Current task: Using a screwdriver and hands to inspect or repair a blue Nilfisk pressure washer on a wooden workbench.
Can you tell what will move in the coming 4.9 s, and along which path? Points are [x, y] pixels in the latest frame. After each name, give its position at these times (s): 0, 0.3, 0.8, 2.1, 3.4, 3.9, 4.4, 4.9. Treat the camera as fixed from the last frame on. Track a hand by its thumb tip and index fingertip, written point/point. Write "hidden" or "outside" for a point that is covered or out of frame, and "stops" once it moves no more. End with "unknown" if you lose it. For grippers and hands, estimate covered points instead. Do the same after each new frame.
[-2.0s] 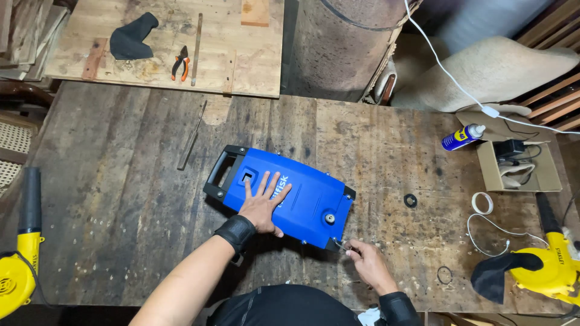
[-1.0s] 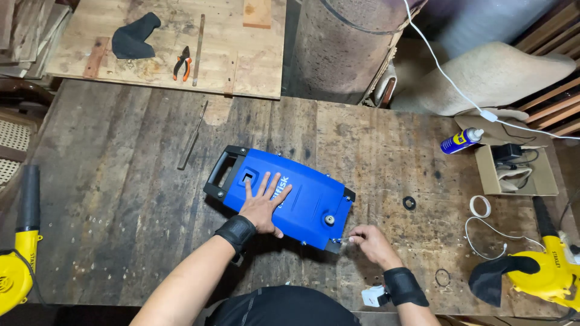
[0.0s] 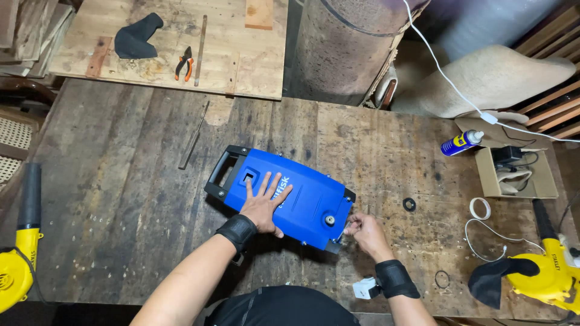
small silver L-shaped wrench: [343, 233] [342, 230] [337, 229] [330, 231] [340, 250] [349, 244] [345, 230] [330, 222]
right hand: [345, 232]/[349, 222] [343, 230]/[344, 219] [343, 226]/[336, 215] [330, 233]/[323, 220] [349, 268]/[347, 266] [362, 243]/[367, 246] [352, 224]/[354, 222] [328, 221]/[329, 216]

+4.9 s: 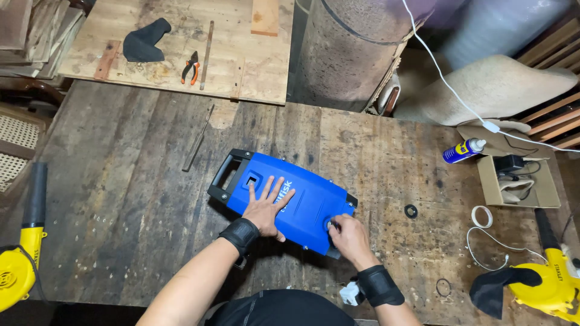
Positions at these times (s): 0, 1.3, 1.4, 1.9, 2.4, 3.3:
small silver L-shaped wrench: [333, 226] [322, 241] [322, 247] [336, 251] [345, 249] [342, 234]
right hand: [330, 225]/[331, 220] [319, 246]/[324, 241] [319, 252]/[324, 245] [333, 272]/[337, 262] [354, 267]/[350, 255] [345, 229]/[345, 220]

